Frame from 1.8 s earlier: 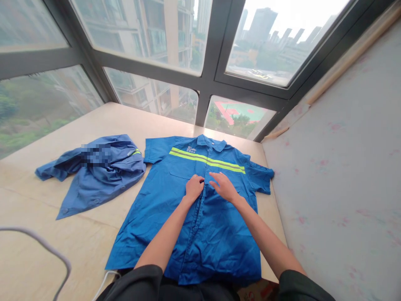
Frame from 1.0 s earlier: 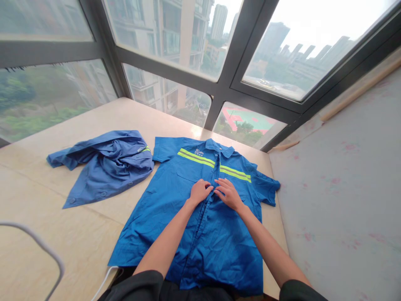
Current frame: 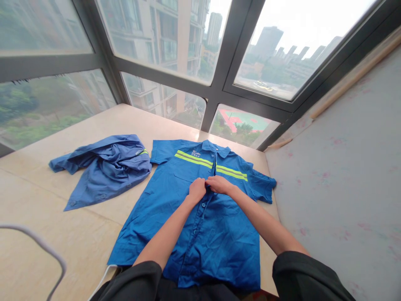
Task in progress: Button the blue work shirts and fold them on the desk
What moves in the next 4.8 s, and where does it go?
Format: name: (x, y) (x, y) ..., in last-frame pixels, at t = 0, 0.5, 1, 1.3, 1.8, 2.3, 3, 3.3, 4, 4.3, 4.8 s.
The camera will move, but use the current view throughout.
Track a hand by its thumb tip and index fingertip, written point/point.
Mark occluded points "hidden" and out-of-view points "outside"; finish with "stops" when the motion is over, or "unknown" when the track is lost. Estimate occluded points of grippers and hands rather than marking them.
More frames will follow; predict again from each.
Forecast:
left hand: (204, 185)/(206, 185) (204, 186)/(206, 185) (205, 185)/(207, 186) (206, 184)/(207, 186) (207, 188)/(208, 186) (205, 187)/(209, 186) (203, 187)/(206, 185) (202, 186)/(206, 186) (203, 189)/(206, 183) (203, 192)/(209, 185) (206, 193)/(207, 182)
right hand: (211, 186)/(207, 187) (210, 187)/(208, 187) (209, 187)/(206, 186) (209, 185)/(205, 184) (209, 185)/(205, 185) (209, 185)/(205, 186) (209, 186)/(208, 187) (206, 186)/(206, 187) (215, 182)/(215, 173) (216, 186)/(218, 177) (217, 197)/(220, 187)

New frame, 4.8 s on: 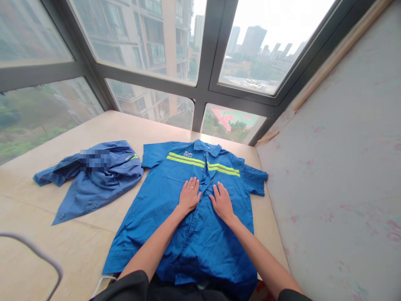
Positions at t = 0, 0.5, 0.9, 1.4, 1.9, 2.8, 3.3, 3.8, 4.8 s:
bright blue work shirt with yellow stripes: (197, 207) (195, 207) (197, 207) (196, 207) (196, 207) (196, 207) (196, 207) (196, 204) (199, 197)
left hand: (200, 191)/(200, 180) (197, 188)/(199, 183) (173, 192)/(166, 183) (169, 192)/(161, 183) unknown
right hand: (211, 195)/(213, 184) (212, 198)/(214, 189) (212, 199)/(215, 189) (212, 200)/(214, 190) (212, 200)/(214, 190) (212, 199)/(215, 190) (213, 200)/(214, 190) (215, 182)/(212, 174) (208, 172)/(206, 173)

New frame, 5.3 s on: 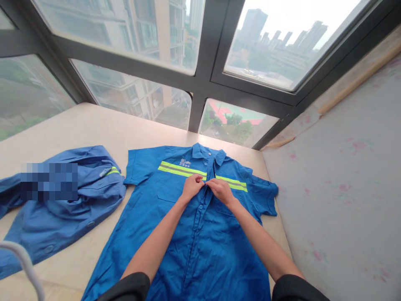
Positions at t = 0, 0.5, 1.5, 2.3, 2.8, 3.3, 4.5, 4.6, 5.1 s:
left hand: (202, 184)/(204, 179) (203, 184)/(203, 177) (206, 186)/(203, 180) (201, 186)/(203, 185) (200, 187)/(203, 187) (200, 188)/(200, 186) (201, 183)/(201, 178) stops
right hand: (208, 184)/(205, 185) (207, 184)/(203, 184) (208, 183)/(203, 184) (208, 182)/(202, 184) (208, 183)/(204, 184) (207, 187)/(205, 188) (205, 189)/(207, 193) (205, 189)/(207, 193) (207, 191)/(203, 190)

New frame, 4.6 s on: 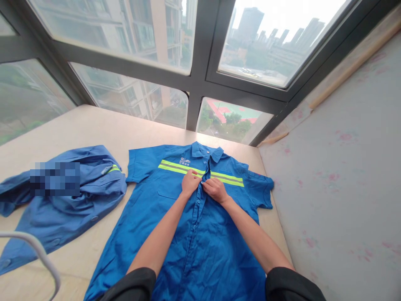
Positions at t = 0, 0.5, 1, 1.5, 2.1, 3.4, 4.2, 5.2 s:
bright blue work shirt with yellow stripes: (195, 214) (196, 215) (195, 216) (194, 215) (195, 216) (198, 204) stops
left hand: (199, 179)/(197, 174) (200, 179)/(199, 176) (201, 180)/(200, 176) (201, 179)/(199, 176) (201, 179)/(200, 176) (204, 163)/(205, 163) (204, 161)/(205, 162) (204, 159)/(205, 160)
right hand: (203, 185)/(205, 189) (204, 186)/(201, 186) (203, 184)/(204, 185) (202, 182)/(204, 183) (202, 182)/(204, 184) (208, 162)/(205, 163) (209, 161)/(205, 161) (208, 159)/(204, 158)

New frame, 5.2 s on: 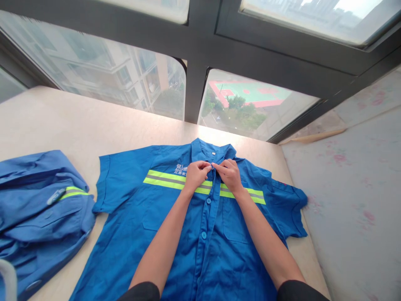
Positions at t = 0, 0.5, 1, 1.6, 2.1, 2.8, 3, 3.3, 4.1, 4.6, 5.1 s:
left hand: (211, 167)/(212, 167) (217, 174)/(214, 167) (209, 172)/(212, 169) (208, 171)/(212, 169) (207, 171)/(213, 169) (209, 172)/(213, 169) (208, 172)/(212, 169) (207, 170)/(210, 169) (210, 173)/(211, 172) (206, 168)/(209, 168) (211, 169)/(214, 164)
right hand: (216, 166)/(210, 165) (216, 167)/(209, 167) (213, 168)/(209, 170) (215, 168)/(210, 170) (213, 167)/(212, 169) (214, 167)/(212, 169) (215, 168)/(211, 168) (213, 172)/(212, 172) (217, 168)/(213, 169) (216, 169)/(212, 166) (212, 172)/(208, 166)

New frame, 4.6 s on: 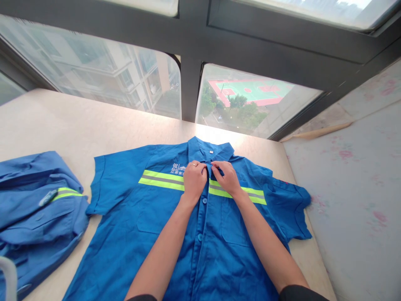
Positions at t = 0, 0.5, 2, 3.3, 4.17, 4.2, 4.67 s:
bright blue work shirt with yellow stripes: (200, 237) (199, 237) (195, 236) (191, 228) (192, 222) (193, 223) (190, 239)
left hand: (204, 168)/(207, 168) (209, 168)/(212, 163) (217, 174)/(211, 159) (214, 169)/(208, 154) (213, 166)/(207, 153) (213, 166)/(207, 153) (155, 178)/(156, 163)
right hand: (213, 168)/(210, 165) (210, 171)/(206, 165) (238, 162)/(245, 154) (276, 182)/(278, 174) (278, 198)/(277, 186) (277, 198)/(276, 186) (237, 219)/(237, 198)

